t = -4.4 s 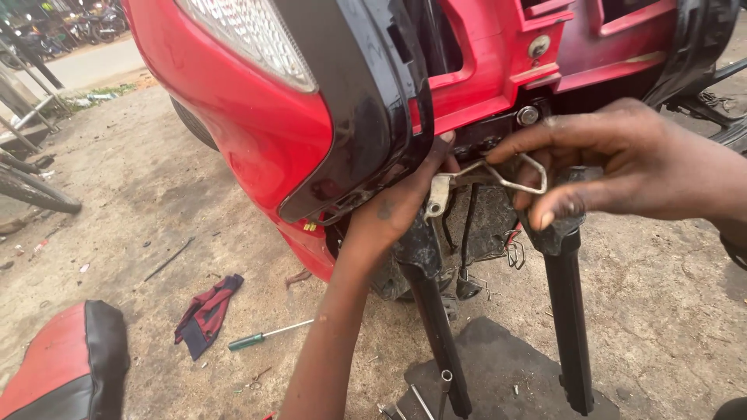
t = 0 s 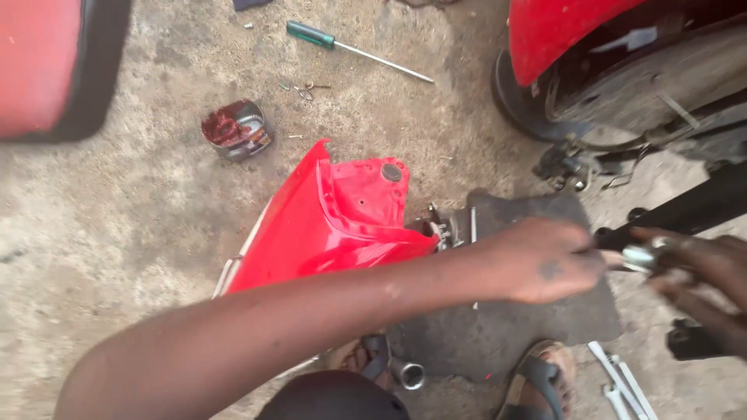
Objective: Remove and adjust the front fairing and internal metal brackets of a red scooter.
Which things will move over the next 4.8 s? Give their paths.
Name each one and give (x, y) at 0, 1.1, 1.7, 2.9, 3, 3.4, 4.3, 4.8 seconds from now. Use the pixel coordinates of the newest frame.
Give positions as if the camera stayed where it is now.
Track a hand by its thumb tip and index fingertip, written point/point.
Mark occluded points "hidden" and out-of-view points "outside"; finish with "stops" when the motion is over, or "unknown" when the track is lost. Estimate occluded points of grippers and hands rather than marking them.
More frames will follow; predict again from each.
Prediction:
bent metal wire bracket: (636, 257) (539, 365) (534, 325) outside outside outside outside outside
black brake hose with caliper: (578, 157) (538, 34) (586, 81) outside outside outside outside outside
left hand: (614, 273)/(584, 274) (558, 28)/(522, 34) (617, 28)/(562, 91) outside outside outside outside outside
right hand: (678, 289)/(666, 272) (574, 383)/(562, 355) (568, 343)/(566, 323) outside outside outside outside outside

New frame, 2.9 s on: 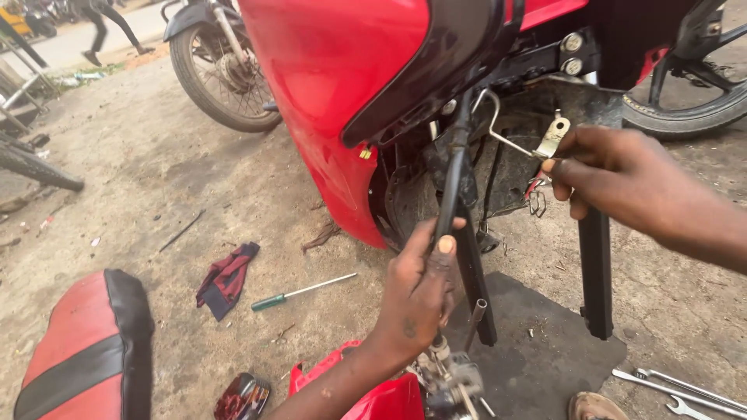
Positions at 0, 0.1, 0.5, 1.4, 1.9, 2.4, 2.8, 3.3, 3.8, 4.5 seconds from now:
bent metal wire bracket: (531, 152) (548, 152) (525, 172) (511, 143) (504, 131) (486, 177) (512, 162) (487, 142) (511, 136) (500, 128)
black brake hose with caliper: (445, 228) (435, 215) (455, 221) (453, 225) (439, 200) (437, 191) (436, 189) (432, 188) (440, 202) (439, 187)
left hand: (450, 240)/(462, 223) (441, 235)/(455, 220) (457, 242)/(469, 229) (454, 171)/(473, 190) (431, 123)/(464, 157) (400, 134)/(446, 146) (396, 135)/(431, 152) (419, 144)/(421, 158) (406, 137)/(449, 158) (460, 166)/(443, 143)
right hand: (557, 172)/(557, 179) (570, 182)/(571, 183) (546, 197)/(558, 180) (540, 171)/(548, 149) (542, 139)/(534, 125) (505, 199)/(505, 184) (541, 182)/(538, 174) (530, 135)/(511, 137) (542, 127)/(534, 120) (531, 122)/(517, 109)

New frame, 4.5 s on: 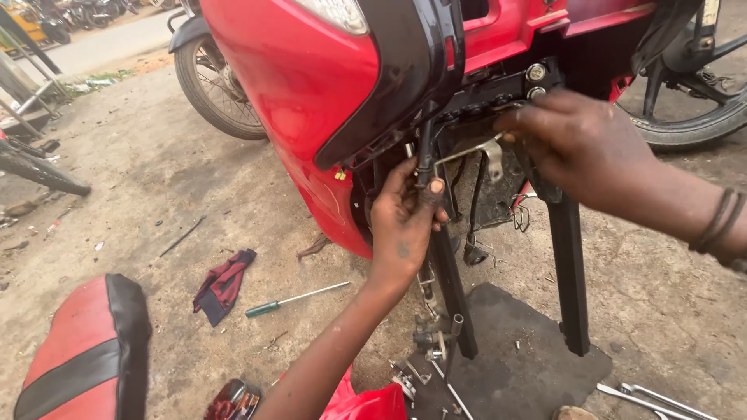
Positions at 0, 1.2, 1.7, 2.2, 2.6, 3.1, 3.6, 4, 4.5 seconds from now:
bent metal wire bracket: (486, 146) (465, 138) (471, 108) (455, 156) (454, 160) (462, 169) (460, 146) (463, 130) (431, 138)
black brake hose with caliper: (421, 204) (392, 223) (372, 224) (381, 208) (390, 206) (409, 204) (394, 211) (381, 202) (390, 192)
left hand: (444, 184)/(429, 159) (440, 166)/(413, 146) (429, 174)/(393, 135) (411, 182)/(384, 135) (410, 192)/(392, 148) (416, 188)/(386, 148) (416, 171)/(396, 143) (413, 176)/(388, 140) (406, 181)/(381, 139)
right hand: (516, 141)/(502, 127) (482, 123)/(469, 109) (491, 119)/(487, 102) (470, 168)/(472, 141) (486, 165)/(471, 146) (486, 172)/(468, 151) (484, 151)/(471, 125) (488, 131)/(475, 112) (478, 141)/(438, 120)

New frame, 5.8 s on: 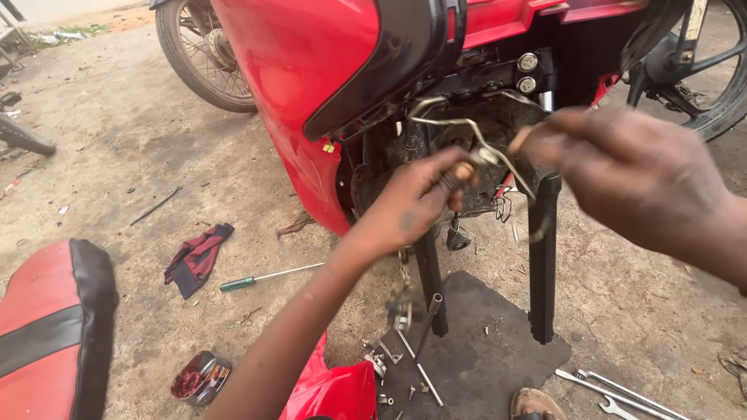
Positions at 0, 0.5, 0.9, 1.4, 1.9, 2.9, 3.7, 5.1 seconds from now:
bent metal wire bracket: (484, 152) (497, 145) (486, 114) (469, 147) (467, 163) (504, 156) (510, 148) (464, 148)
left hand: (459, 177)/(472, 169) (448, 160)/(460, 173) (466, 196)/(469, 197) (478, 184)/(484, 167) (451, 170)/(461, 153) (485, 177)/(482, 201) (484, 170)/(497, 181) (470, 177)/(468, 207)
right hand: (561, 175)/(532, 155) (532, 171)/(521, 144) (527, 150)/(504, 138) (509, 177)/(488, 159) (543, 145)/(523, 127) (546, 185)/(517, 152) (515, 158)/(511, 161) (495, 202)/(497, 150)

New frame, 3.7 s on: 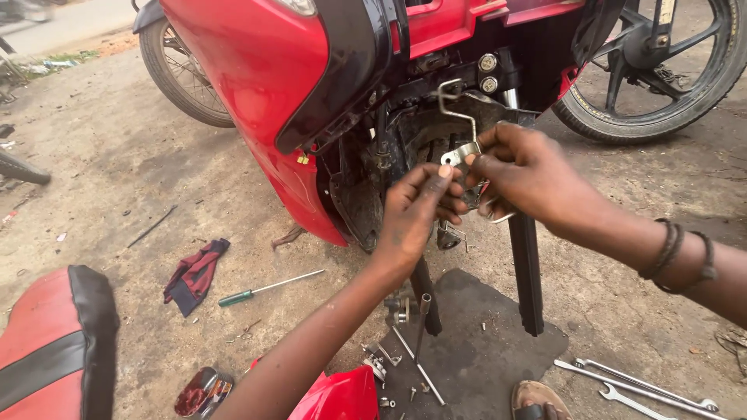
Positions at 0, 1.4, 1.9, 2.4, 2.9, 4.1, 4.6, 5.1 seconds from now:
bent metal wire bracket: (469, 149) (424, 153) (414, 167) (431, 165) (427, 161) (419, 153) (423, 111) (414, 117)
black brake hose with caliper: (385, 181) (385, 181) (366, 206) (370, 198) (369, 199) (370, 199) (357, 176) (381, 163)
left hand: (445, 173)/(461, 182) (434, 180)/(437, 209) (383, 178)/(376, 173) (398, 182)/(389, 175) (404, 188)/(400, 184) (400, 169)/(395, 144) (384, 152)/(388, 148) (391, 127)/(389, 129)
right hand: (473, 159)/(472, 162) (453, 204)/(451, 154) (457, 173)/(431, 165) (471, 182)/(458, 169) (472, 170)/(446, 158) (467, 144)/(447, 131) (478, 112)/(452, 101) (480, 116)/(444, 106)

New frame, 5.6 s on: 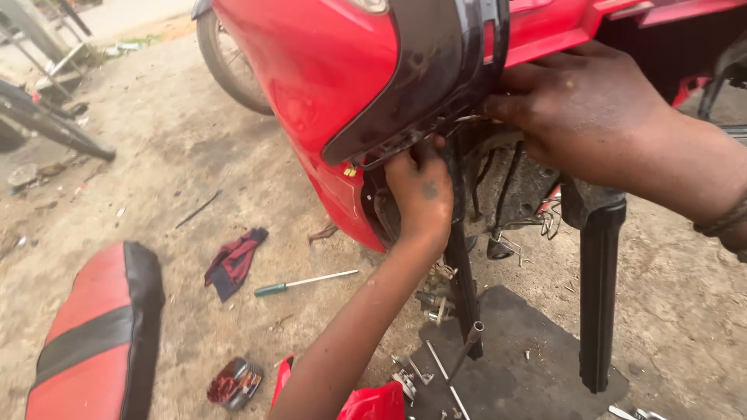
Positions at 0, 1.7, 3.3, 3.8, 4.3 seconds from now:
black brake hose with caliper: (439, 175) (430, 238) hidden hidden (413, 253)
left hand: (426, 140)/(435, 135) (422, 122)/(412, 117) unknown
right hand: (542, 125)/(496, 106) (516, 111)/(501, 100) unknown

